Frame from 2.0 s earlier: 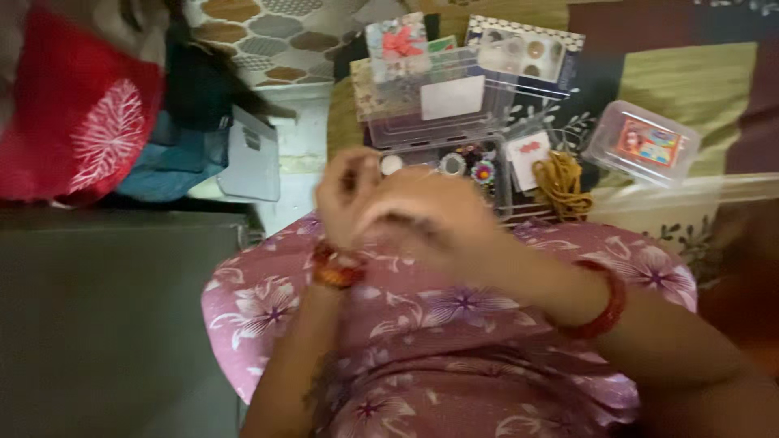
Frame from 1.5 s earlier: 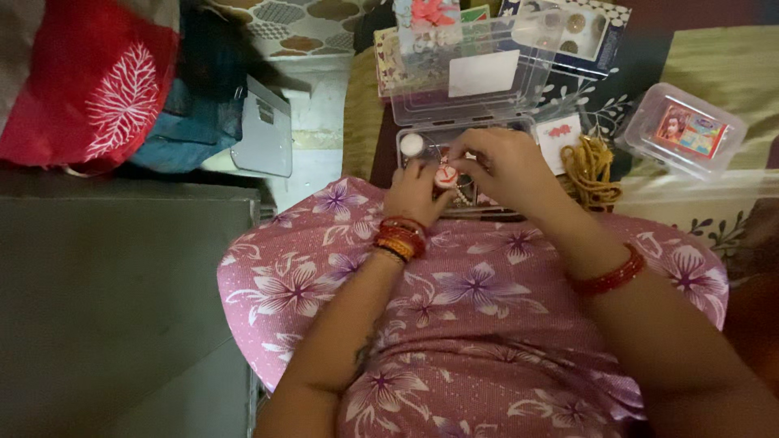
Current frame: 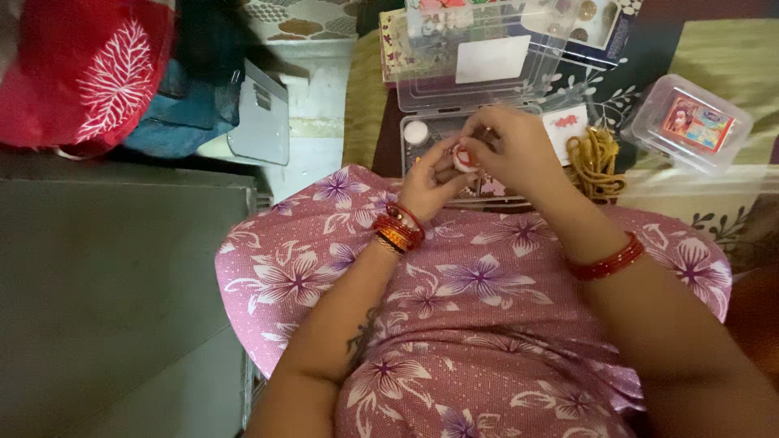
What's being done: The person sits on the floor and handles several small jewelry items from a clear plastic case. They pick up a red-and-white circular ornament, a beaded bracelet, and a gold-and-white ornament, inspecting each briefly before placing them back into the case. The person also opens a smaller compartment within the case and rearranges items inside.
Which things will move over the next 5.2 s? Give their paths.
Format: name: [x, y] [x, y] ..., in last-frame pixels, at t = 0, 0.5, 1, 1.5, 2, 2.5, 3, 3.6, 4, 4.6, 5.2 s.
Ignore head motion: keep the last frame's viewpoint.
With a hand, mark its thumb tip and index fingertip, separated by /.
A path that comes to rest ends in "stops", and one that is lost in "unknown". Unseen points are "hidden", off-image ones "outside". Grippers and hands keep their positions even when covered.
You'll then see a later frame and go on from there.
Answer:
small round container with red-and-white ornament: [466, 158] [466, 157] [460, 154] [462, 154] [460, 148] [460, 149] [456, 147] stops
left hand: [470, 177]/[463, 135] [468, 175]/[461, 136] [464, 170]/[458, 130] [462, 175]/[460, 132] [461, 170]/[458, 128] [461, 166]/[458, 124] [459, 163]/[452, 126] [457, 163]/[450, 126] [456, 162]/[449, 123] stops
right hand: [464, 145]/[469, 132] [466, 141]/[475, 131] [464, 145]/[472, 132] [465, 142]/[474, 129] [469, 134]/[478, 124] [468, 135]/[476, 125] [469, 137]/[476, 128] [462, 149]/[471, 140] [466, 161]/[468, 149] [466, 159]/[470, 146] [486, 147]/[478, 127]

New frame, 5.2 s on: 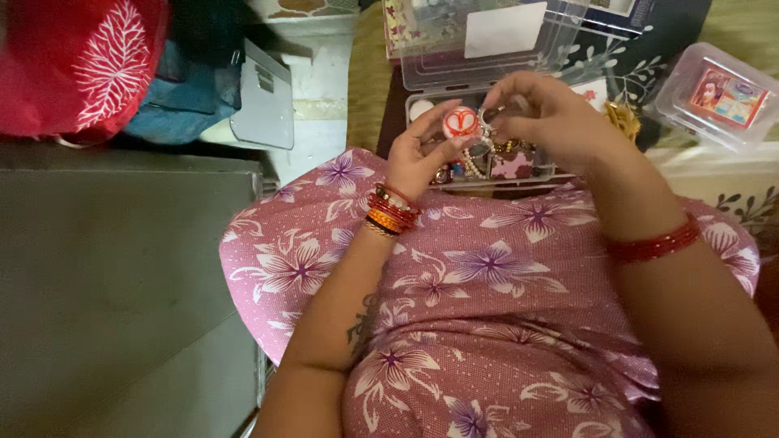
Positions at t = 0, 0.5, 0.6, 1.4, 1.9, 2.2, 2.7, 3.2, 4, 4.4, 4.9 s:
small clear round lid: hidden [491, 111] [493, 111] hidden hidden hidden hidden [507, 108] [489, 119] [471, 123] [471, 129]
left hand: [459, 141]/[455, 102] [458, 139]/[451, 101] [458, 139]/[449, 102] [459, 136]/[445, 100] [476, 145]/[465, 99] [469, 140]/[460, 95] [455, 121]/[459, 91] [465, 138]/[454, 90] [463, 141]/[453, 97] [461, 147]/[457, 102] [460, 150]/[454, 105]
right hand: [495, 128]/[487, 106] [492, 114]/[479, 104] [491, 115]/[476, 101] [469, 132]/[481, 110] [486, 150]/[480, 121] [483, 146]/[479, 124] [472, 132]/[477, 116] [496, 133]/[484, 91] [486, 138]/[461, 96] [481, 137]/[449, 118] [474, 145]/[460, 106]

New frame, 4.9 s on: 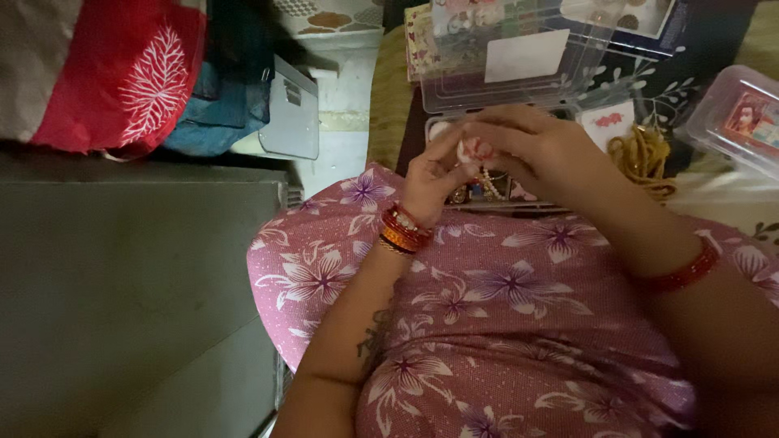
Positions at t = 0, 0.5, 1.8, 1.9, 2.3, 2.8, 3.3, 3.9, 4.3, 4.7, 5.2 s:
left hand: [473, 167]/[467, 124] [478, 168]/[473, 120] [482, 170]/[479, 117] [483, 172]/[479, 117] [483, 173]/[481, 126] [485, 174]/[477, 141] [481, 169]/[476, 139] [485, 169]/[475, 133] [490, 172]/[485, 118] stops
right hand: [485, 163]/[471, 127] [486, 167]/[473, 133] [488, 167]/[487, 149] [489, 166]/[489, 149] [494, 153]/[492, 139] [492, 152]/[494, 137] [502, 158]/[495, 147] [498, 156]/[498, 136] [505, 152]/[503, 137] [499, 159]/[499, 140] [498, 159]/[498, 140]

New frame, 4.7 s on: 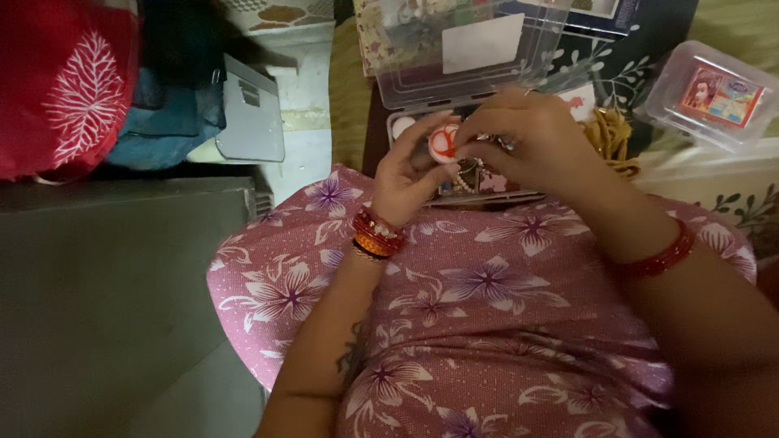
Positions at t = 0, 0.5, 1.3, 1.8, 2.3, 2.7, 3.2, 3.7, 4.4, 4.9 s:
right hand: [463, 156]/[461, 137] [461, 157]/[460, 137] [460, 165]/[460, 141] [473, 164]/[468, 123] [478, 147]/[478, 138] [465, 154]/[465, 143] [468, 151]/[470, 145] [458, 152]/[463, 129] [457, 151]/[463, 127] [484, 146]/[474, 114]

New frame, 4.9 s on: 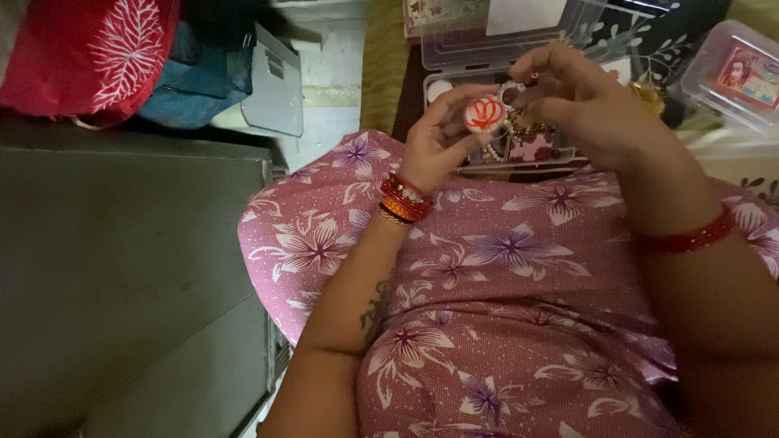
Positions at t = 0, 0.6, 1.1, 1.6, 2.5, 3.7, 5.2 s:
small round container with red-and-white ornament: [484, 114] [474, 104] [473, 102] [473, 103] [480, 108] [475, 105] [482, 110]
left hand: [487, 137]/[482, 86] [478, 124]/[465, 62] [473, 119]/[459, 60] [476, 122]/[470, 70] [479, 128]/[482, 91] [479, 127]/[474, 78] [479, 130]/[478, 74]
right hand: [529, 112]/[521, 78] [505, 98]/[502, 92] [502, 118]/[502, 92] [487, 129]/[497, 88] [490, 123]/[503, 90] [492, 128]/[495, 97] [495, 120]/[504, 107]

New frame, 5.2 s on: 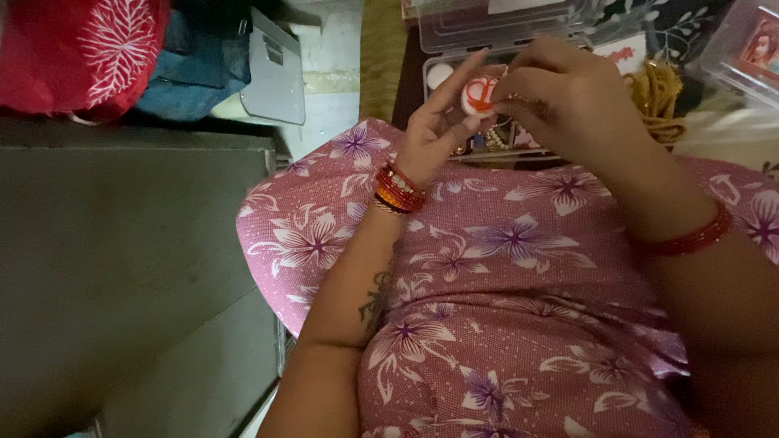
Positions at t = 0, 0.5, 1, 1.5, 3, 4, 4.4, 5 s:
small clear round lid: hidden [557, 78] [541, 90] hidden hidden [480, 93] [491, 96] [483, 102]
left hand: [478, 119]/[476, 60] [477, 122]/[480, 70] [471, 113]/[481, 87] [472, 115]/[478, 86] [484, 121]/[469, 58] [481, 116]/[450, 42] [485, 116]/[442, 35] [479, 114]/[427, 29]
right hand: [494, 108]/[503, 94] [511, 83]/[515, 77] [499, 97]/[506, 74] [495, 91]/[477, 83] [496, 98]/[501, 88] [484, 102]/[478, 39] [503, 117]/[472, 61] [483, 123]/[466, 80]

